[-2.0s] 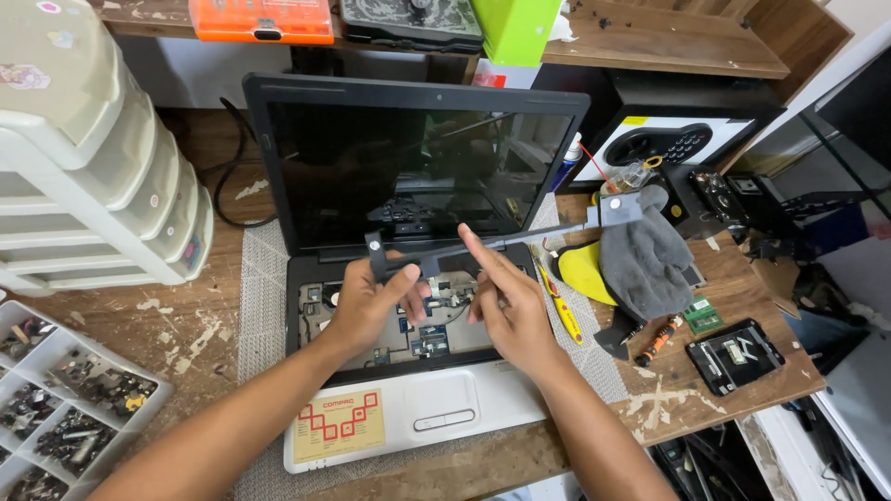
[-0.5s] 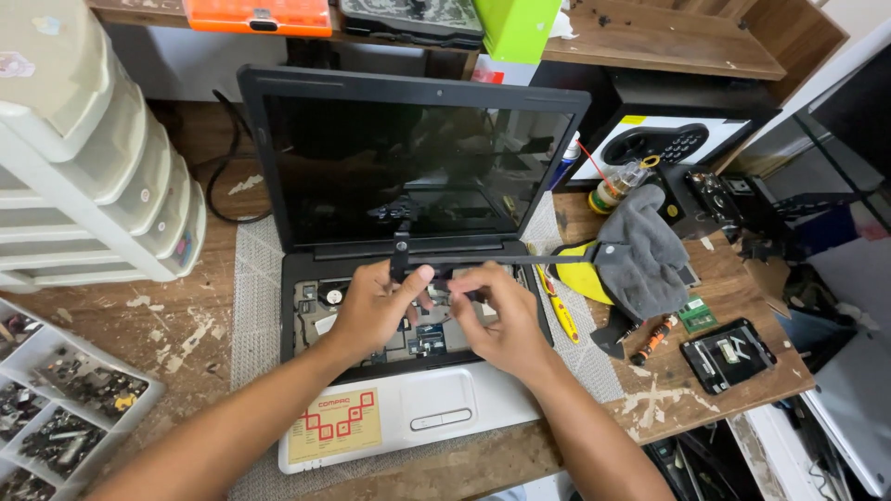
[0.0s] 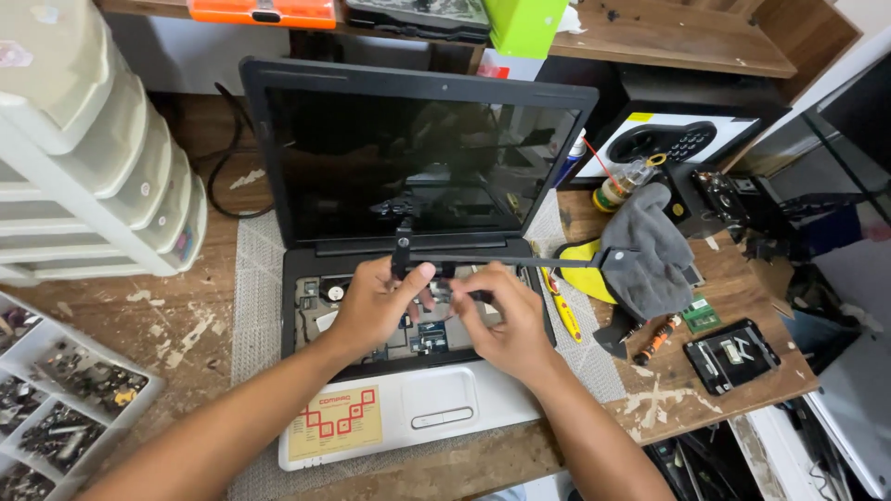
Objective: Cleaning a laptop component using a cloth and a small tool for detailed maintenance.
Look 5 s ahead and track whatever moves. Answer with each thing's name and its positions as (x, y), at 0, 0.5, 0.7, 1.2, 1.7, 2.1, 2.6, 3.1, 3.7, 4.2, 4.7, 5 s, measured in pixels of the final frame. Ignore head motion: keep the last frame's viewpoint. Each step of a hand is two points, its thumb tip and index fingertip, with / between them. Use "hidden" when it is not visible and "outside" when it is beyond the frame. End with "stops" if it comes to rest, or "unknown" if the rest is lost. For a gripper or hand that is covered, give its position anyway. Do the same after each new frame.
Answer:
long black laptop speaker bar: (501, 260) (500, 266) (505, 276) (511, 297) (522, 304) (518, 302) (520, 301) (495, 245) (480, 247) (491, 266) (472, 263) (464, 261)
left hand: (433, 267)/(436, 287) (431, 269)/(432, 288) (436, 274)/(435, 291) (458, 303)/(452, 301) (454, 311)/(428, 321) (447, 306)/(422, 320) (458, 302)/(443, 312) (409, 243)/(422, 261) (419, 263)/(421, 249) (427, 268)/(417, 247) (416, 257)/(410, 237) (412, 253)/(404, 231)
right hand: (457, 292)/(454, 292) (467, 288)/(462, 286) (472, 280)/(481, 272) (459, 287)/(460, 275) (450, 305)/(439, 309) (445, 307)/(428, 314) (454, 302)/(446, 312) (482, 290)/(482, 254) (465, 294)/(464, 241) (462, 292)/(449, 255) (493, 271)/(485, 233) (573, 235)/(564, 203)

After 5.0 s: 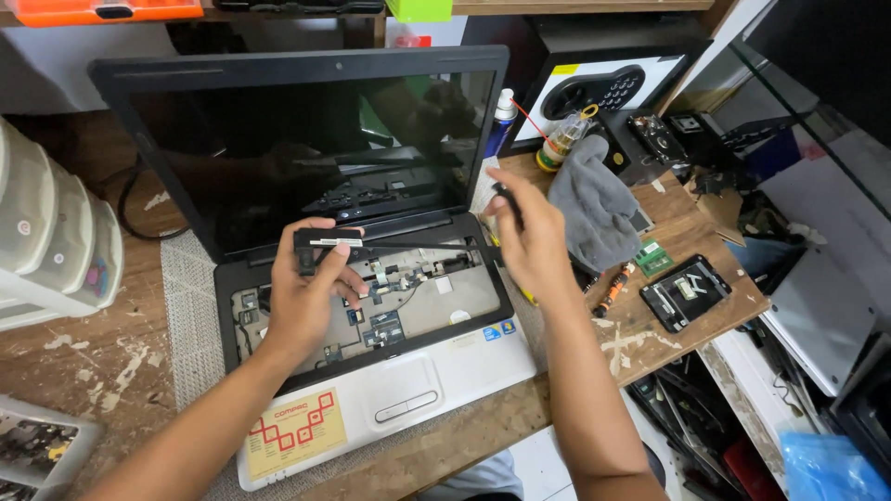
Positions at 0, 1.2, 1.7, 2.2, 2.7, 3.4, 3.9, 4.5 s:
long black laptop speaker bar: (400, 245) (403, 247) (401, 246) (399, 248) (357, 294) (334, 325) (322, 353) (317, 367)
gray and yellow cloth: (589, 209) (583, 202) (583, 197) (579, 162) (456, 280) (474, 267) (516, 207) (374, 282)
left hand: (342, 246)/(331, 224) (333, 240)/(324, 219) (327, 239)/(320, 220) (317, 238)/(308, 221) (268, 244)/(280, 227) (261, 238)/(290, 221) (274, 237)/(312, 204) (323, 248)/(346, 226)
right hand: (503, 201)/(489, 169) (557, 227)/(583, 218) (599, 198)/(605, 196) (674, 98)/(676, 88) (424, 250)/(417, 227) (514, 227)/(524, 215) (605, 71)/(626, 92) (361, 266)/(336, 241)

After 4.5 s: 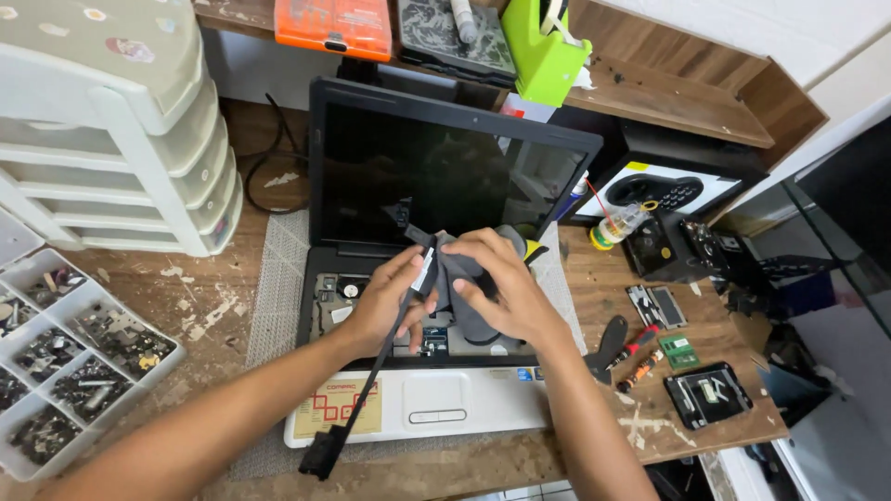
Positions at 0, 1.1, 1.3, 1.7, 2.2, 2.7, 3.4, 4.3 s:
gray and yellow cloth: (480, 289) (489, 300) (492, 293) (501, 291) (500, 287) (506, 293) (503, 312) (501, 311)
left hand: (419, 257)/(437, 245) (439, 277)/(461, 273) (449, 293)/(471, 294) (453, 288)/(475, 294) (456, 281)/(473, 291) (458, 286)/(474, 297) (446, 275)/(466, 272) (440, 273)/(462, 272)
right hand: (454, 278)/(443, 253) (460, 276)/(464, 284) (461, 270)/(467, 278) (471, 279)/(472, 280) (470, 269)/(469, 264) (468, 275)/(467, 276) (454, 301)/(454, 296) (454, 296)/(455, 293)

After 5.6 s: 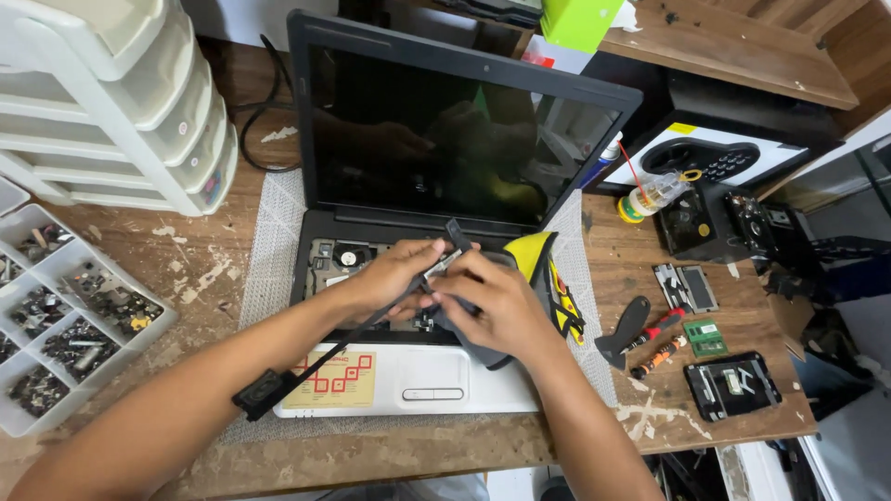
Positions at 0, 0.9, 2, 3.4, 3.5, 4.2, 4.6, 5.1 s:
long black laptop speaker bar: (351, 338) (357, 336) (358, 335) (475, 260) (479, 258) (475, 256) (472, 261) (471, 251)
gray and yellow cloth: (501, 303) (510, 286) (494, 305) (536, 279) (534, 278) (525, 278) (514, 277) (504, 279)
left hand: (440, 240)/(465, 259) (448, 252)/(472, 265) (435, 241)/(458, 281) (450, 283)/(486, 252) (452, 284)/(488, 253) (451, 282)/(486, 243) (452, 283)/(488, 249) (449, 277)/(484, 239)
right hand: (442, 292)/(434, 292) (502, 234)/(498, 223) (443, 288)/(443, 280) (540, 221)/(549, 212) (538, 219)/(544, 208) (526, 230)/(527, 216) (510, 237)/(510, 222) (494, 239)/(497, 226)

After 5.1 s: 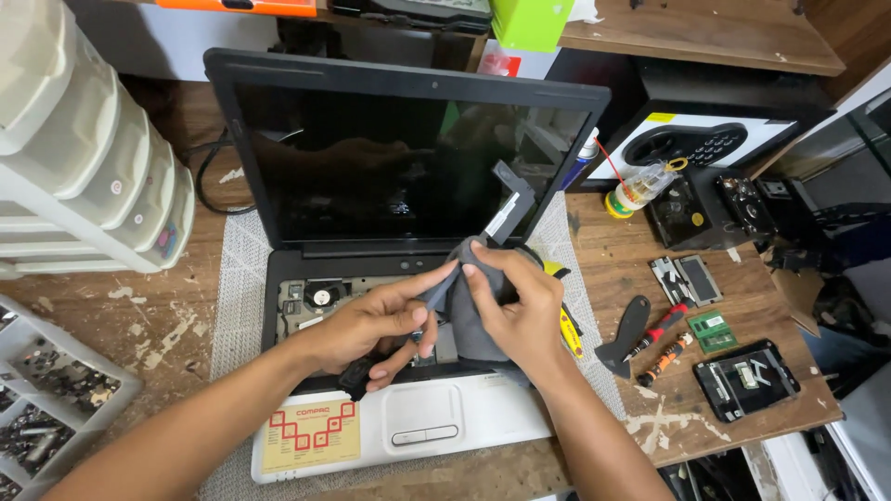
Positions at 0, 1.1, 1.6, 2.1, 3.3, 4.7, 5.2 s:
long black laptop speaker bar: (445, 281) (473, 244) (475, 241) (471, 241) (471, 238) (476, 237) (472, 225)
gray and yellow cloth: (483, 309) (475, 315) (479, 322) (507, 307) (472, 343) (462, 359) (462, 356)
left hand: (423, 314)/(459, 265) (427, 305)/(438, 312) (431, 318)/(439, 309) (403, 314)/(440, 282) (392, 277)/(440, 283) (394, 279)/(435, 301) (408, 282)/(431, 272)
right hand: (469, 266)/(469, 253) (451, 275)/(452, 263) (447, 286)/(439, 278) (526, 250)/(531, 239) (427, 301)/(432, 307) (406, 325)/(402, 319) (405, 317)/(401, 306)

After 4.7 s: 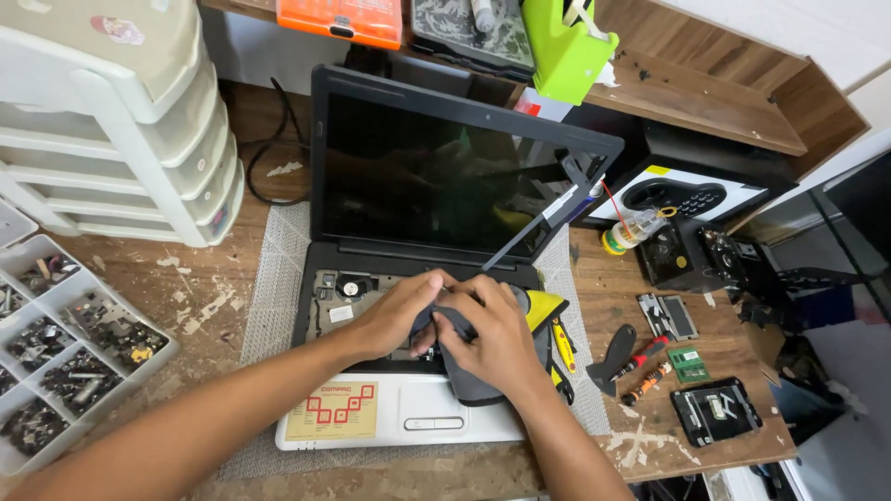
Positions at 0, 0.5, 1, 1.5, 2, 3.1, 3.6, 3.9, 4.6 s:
long black laptop speaker bar: (507, 246) (505, 236) (394, 214) (359, 273) (370, 289) (361, 277) (365, 289) (371, 305) (363, 282)
gray and yellow cloth: (487, 348) (490, 344) (497, 336) (504, 325) (514, 335) (516, 328) (503, 321) (489, 334) (496, 326)
left hand: (435, 273)/(463, 299) (445, 277)/(463, 273) (443, 278)/(447, 269) (442, 285)/(436, 273) (440, 276)/(447, 279) (415, 261)/(430, 266) (428, 271)/(440, 275) (447, 285)/(457, 285) (424, 263)/(443, 271)
right hand: (440, 314)/(439, 308) (442, 306)/(442, 295) (457, 298)/(456, 287) (482, 283)/(490, 273) (457, 292)/(458, 290) (505, 277)/(512, 275) (503, 270)/(505, 264) (467, 291)/(467, 283) (492, 278)/(494, 266)

